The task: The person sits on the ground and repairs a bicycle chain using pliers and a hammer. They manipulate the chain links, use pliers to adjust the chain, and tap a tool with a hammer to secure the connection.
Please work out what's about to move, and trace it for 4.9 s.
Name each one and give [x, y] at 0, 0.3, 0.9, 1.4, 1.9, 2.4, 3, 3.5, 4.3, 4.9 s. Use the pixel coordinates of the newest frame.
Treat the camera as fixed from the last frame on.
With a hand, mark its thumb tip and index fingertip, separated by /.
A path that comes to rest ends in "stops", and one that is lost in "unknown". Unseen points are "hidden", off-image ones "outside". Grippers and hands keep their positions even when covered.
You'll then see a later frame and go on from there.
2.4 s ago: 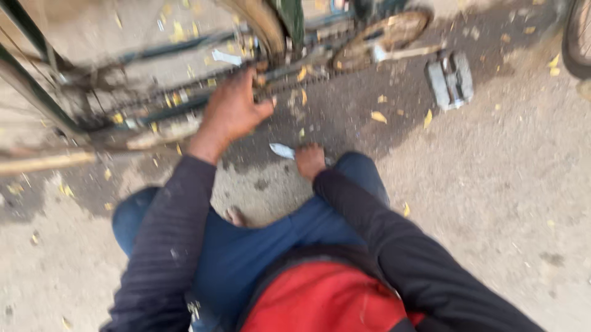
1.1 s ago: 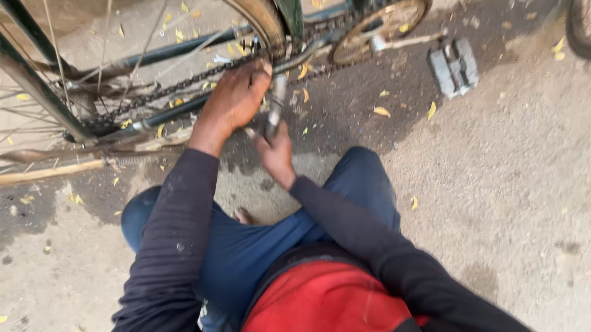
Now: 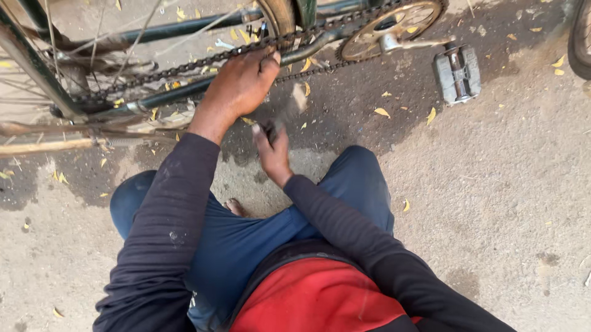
metal pliers: [275, 127] [290, 126] [295, 119] [273, 104] [261, 112] [250, 101] [283, 92] [249, 120] [319, 133] [301, 142]
left hand: [269, 58]/[268, 62] [270, 58]/[269, 55] [273, 58]/[269, 56] [274, 60]/[269, 61] [268, 60]/[267, 58] [258, 64]/[255, 54] [261, 66]/[251, 53] [259, 67]/[250, 53] [289, 112]/[284, 92] [309, 107]/[307, 95]
right hand: [253, 128]/[256, 133] [262, 126]/[265, 123] [264, 122]/[268, 121] [256, 127]/[264, 127] [246, 138]/[238, 124] [229, 128]/[228, 102] [303, 111]/[273, 122] [253, 149]/[240, 149] [327, 120]/[318, 124] [309, 122]/[310, 124]

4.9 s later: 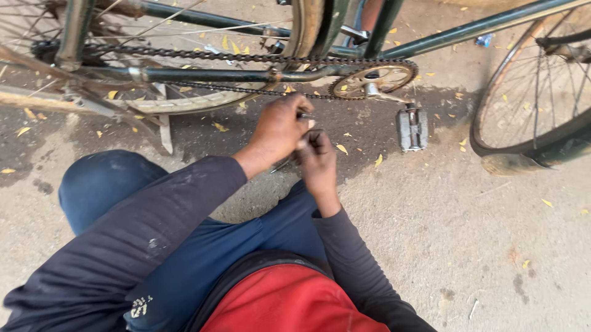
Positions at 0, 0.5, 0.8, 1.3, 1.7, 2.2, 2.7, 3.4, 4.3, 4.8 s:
metal pliers: [286, 160] [286, 160] [286, 160] [286, 160] [286, 160] [286, 160] [286, 160] hidden [327, 147] [358, 146]
black and silver brake pad: [304, 116] [309, 126] [308, 127] [305, 125] [305, 123] [306, 117] [291, 129] [301, 125] [291, 108] [293, 110]
left hand: [309, 124]/[308, 113] [315, 119]/[311, 117] [313, 119]/[309, 114] [313, 119]/[308, 111] [311, 118]/[306, 107] [309, 109]/[309, 103] [293, 100]/[308, 116] [290, 108]/[322, 108] [293, 78]/[300, 101] [302, 75]/[309, 104]
right hand: [305, 137]/[303, 139] [324, 124]/[316, 132] [321, 126]/[320, 123] [316, 124]/[315, 121] [319, 124]/[320, 117] [329, 121]/[323, 123] [351, 111]/[340, 119] [377, 127]/[355, 122] [328, 154]/[321, 141] [351, 181]/[348, 172]

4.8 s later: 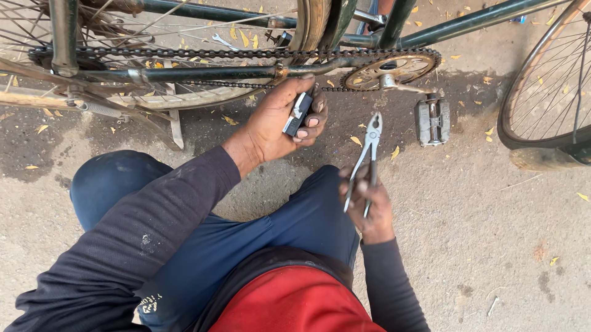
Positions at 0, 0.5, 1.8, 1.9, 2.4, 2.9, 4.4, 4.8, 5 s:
metal pliers: [370, 148] [318, 171] [324, 149] [324, 149] [288, 156] [254, 166] stops
black and silver brake pad: [297, 114] [310, 120] [307, 101] [306, 100] [304, 101] [312, 111] [314, 119] [320, 147] [316, 137]
left hand: [307, 77]/[314, 107] [323, 83]/[323, 124] [312, 86]/[326, 87] [310, 84]/[324, 85] [306, 84]/[321, 84] [319, 93]/[329, 89] [319, 102]/[328, 105] [323, 131]/[330, 128] [316, 121]/[323, 116]
right hand: [361, 185]/[359, 175] [342, 223]/[316, 204] [336, 189]/[345, 170] [336, 187]/[347, 168] [316, 157]/[318, 144] [324, 119]/[327, 119] [336, 112]/[322, 111] [322, 125]/[306, 120] [324, 122]/[311, 117]

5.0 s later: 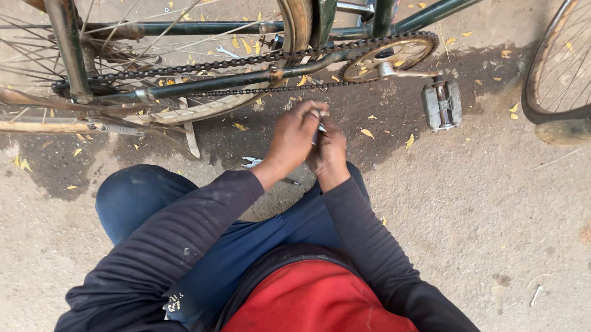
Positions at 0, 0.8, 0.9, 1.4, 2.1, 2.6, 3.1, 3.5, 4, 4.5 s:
black and silver brake pad: [319, 130] [279, 102] [269, 98] [252, 92] hidden hidden hidden [246, 115] [304, 102] outside
left hand: [315, 114]/[322, 108] [282, 108]/[279, 107] [272, 107]/[268, 104] [261, 90]/[258, 88] [274, 85]/[270, 93] [260, 88]/[255, 101] [250, 94]/[248, 96] [260, 115]/[253, 104] [319, 107]/[323, 93] outside
right hand: [325, 114]/[313, 112] [291, 111]/[287, 116] [290, 116]/[283, 117] [296, 135]/[289, 137] [299, 137]/[291, 141] [301, 140]/[295, 141] [365, 117]/[355, 124] [446, 3]/[439, 5] [451, 2]/[434, 29] outside/[440, 12]

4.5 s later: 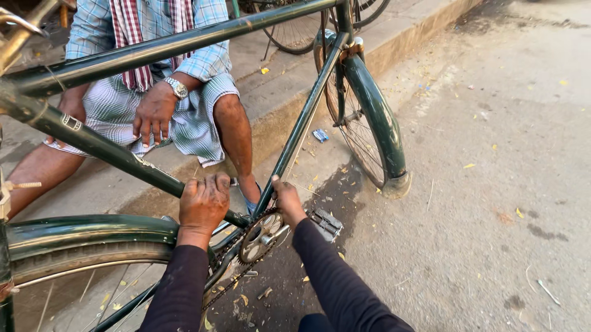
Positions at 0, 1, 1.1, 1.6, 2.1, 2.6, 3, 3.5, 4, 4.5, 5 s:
black and silver brake pad: [231, 182] hidden hidden hidden [271, 196] outside [239, 319] [245, 300] [251, 296] [249, 295] [242, 297]
rusty brake stirrup: hidden hidden hidden hidden hidden hidden [258, 266] [251, 272] [250, 273] [249, 276] [246, 277]
left hand: [222, 181]/[220, 180] [242, 193]/[238, 190] [245, 193]/[239, 190] [243, 198]/[241, 189] [265, 210]/[261, 193] outside [225, 307]/[229, 304] [237, 288]/[234, 290] [242, 286]/[243, 283] [245, 294]/[241, 290] [240, 295]/[235, 289]
right hand: [274, 175]/[272, 186] [292, 175]/[286, 189] [284, 178]/[280, 186] [282, 174]/[280, 177] [303, 196]/[302, 207] [241, 255]/[246, 243] [252, 274]/[255, 275] [246, 280]/[248, 285] [246, 280]/[248, 285] [257, 270]/[261, 271] [278, 301]/[273, 297]

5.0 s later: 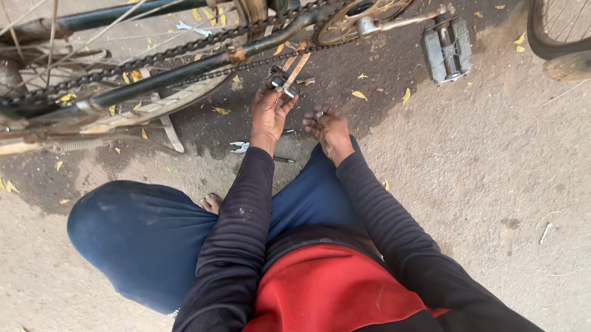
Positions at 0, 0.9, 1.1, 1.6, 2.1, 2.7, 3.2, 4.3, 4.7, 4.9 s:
left hand: [282, 84]/[279, 74] [277, 82]/[275, 71] [276, 83]/[273, 74] [277, 83]/[277, 75] [275, 85]/[276, 73] [264, 81]/[273, 73] stops
right hand: [317, 113]/[313, 104] [304, 89]/[304, 81] [306, 93]/[307, 85] [290, 86]/[282, 80] [303, 92]/[302, 79] [281, 91]/[285, 82] [282, 93]/[285, 86] [290, 98]/[287, 87] [281, 91]/[289, 89] [282, 90]/[290, 88]

